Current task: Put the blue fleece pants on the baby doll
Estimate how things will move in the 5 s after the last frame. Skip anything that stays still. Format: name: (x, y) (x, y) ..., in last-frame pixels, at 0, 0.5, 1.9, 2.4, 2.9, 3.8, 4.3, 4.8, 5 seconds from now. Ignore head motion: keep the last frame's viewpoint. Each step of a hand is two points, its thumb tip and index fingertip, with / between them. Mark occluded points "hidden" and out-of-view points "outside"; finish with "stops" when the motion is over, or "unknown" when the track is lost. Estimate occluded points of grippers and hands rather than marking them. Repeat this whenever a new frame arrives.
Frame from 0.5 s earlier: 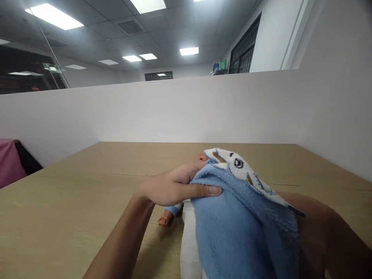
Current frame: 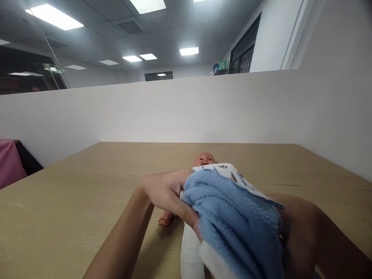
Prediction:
blue fleece pants with elephant bib: (235, 221) (238, 229) (217, 274) outside outside outside outside (238, 271) (239, 271)
left hand: (200, 249)/(197, 230) (212, 255)/(220, 233) (196, 269)/(194, 240) outside/(194, 278) outside/(181, 249) (229, 266)/(221, 230) outside outside/(235, 269) outside/(241, 273)

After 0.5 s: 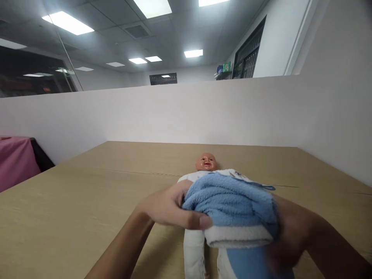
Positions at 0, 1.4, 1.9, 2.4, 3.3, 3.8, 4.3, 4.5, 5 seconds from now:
blue fleece pants with elephant bib: (231, 213) (215, 256) outside (210, 267) (224, 260) (239, 259) (233, 255) (233, 255) (231, 259)
left hand: (209, 227)/(217, 216) (197, 251)/(196, 229) outside/(195, 263) (187, 262)/(184, 236) (225, 247)/(220, 220) (217, 278)/(236, 261) (216, 272)/(231, 254) (218, 276)/(235, 256) outside
right hand: (267, 267)/(220, 210) (217, 245)/(220, 245) (210, 277)/(204, 256) (214, 274)/(202, 250) (233, 244)/(220, 226) (275, 262)/(239, 232) (249, 238)/(233, 229) (244, 228)/(230, 226) (249, 238)/(230, 231)

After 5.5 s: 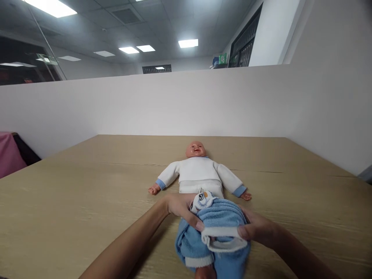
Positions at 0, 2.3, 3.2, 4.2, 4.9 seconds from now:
blue fleece pants with elephant bib: (215, 230) (223, 258) (226, 249) (211, 250) (206, 229)
left hand: (198, 243)/(218, 226) (215, 259)/(221, 221) (226, 255)/(223, 223) (184, 249)/(185, 223) (181, 207)/(184, 207)
right hand: (242, 236)/(214, 216) (243, 255)/(242, 229) (232, 234)/(228, 220) (242, 247)/(235, 235) unknown

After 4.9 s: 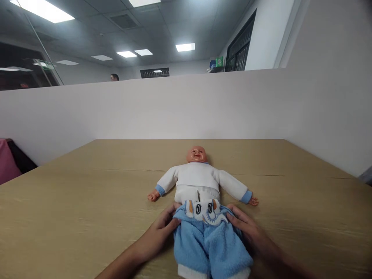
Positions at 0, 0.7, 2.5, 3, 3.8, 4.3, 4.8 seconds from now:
blue fleece pants with elephant bib: (209, 240) (196, 215) (198, 215) (197, 213) (199, 211) (201, 210) (198, 210)
left hand: (182, 217)/(186, 216) (185, 180)/(181, 183) (176, 180)/(176, 185) (175, 187)/(176, 190) (180, 183)/(182, 178) unknown

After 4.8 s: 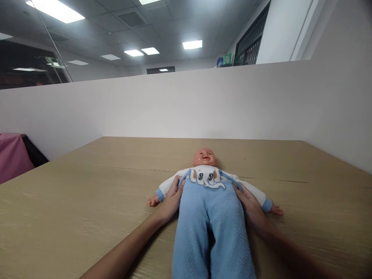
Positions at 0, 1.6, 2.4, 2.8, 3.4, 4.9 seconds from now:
left hand: (186, 181)/(190, 178) (182, 179)/(183, 182) (182, 183)/(183, 181) (183, 187)/(185, 184) (174, 178)/(175, 176) unknown
right hand: (233, 185)/(226, 181) (234, 185)/(232, 187) (169, 177)/(172, 175) (189, 166)/(182, 161) (187, 172)/(184, 169) (196, 170)/(202, 173)

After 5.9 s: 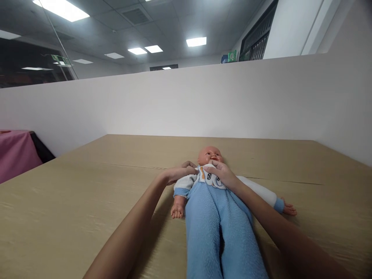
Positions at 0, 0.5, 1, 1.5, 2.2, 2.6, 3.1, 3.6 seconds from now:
blue fleece pants with elephant bib: (219, 219) (218, 219) (218, 220) (219, 221) (221, 228) (220, 231) (219, 225) (218, 226)
left hand: (200, 173)/(198, 170) (197, 174)/(198, 170) (192, 179)/(191, 176) (175, 190)/(177, 174) (239, 183)/(236, 178) (245, 190)/(248, 179) (231, 174)/(227, 178) (235, 177)/(230, 180)
right hand: (203, 167)/(210, 171) (206, 178)/(217, 180) (205, 178)/(216, 179) (228, 178)/(231, 174) (278, 201)/(278, 190) (245, 182)/(245, 173) (248, 186)/(243, 186) (250, 181)/(247, 183)

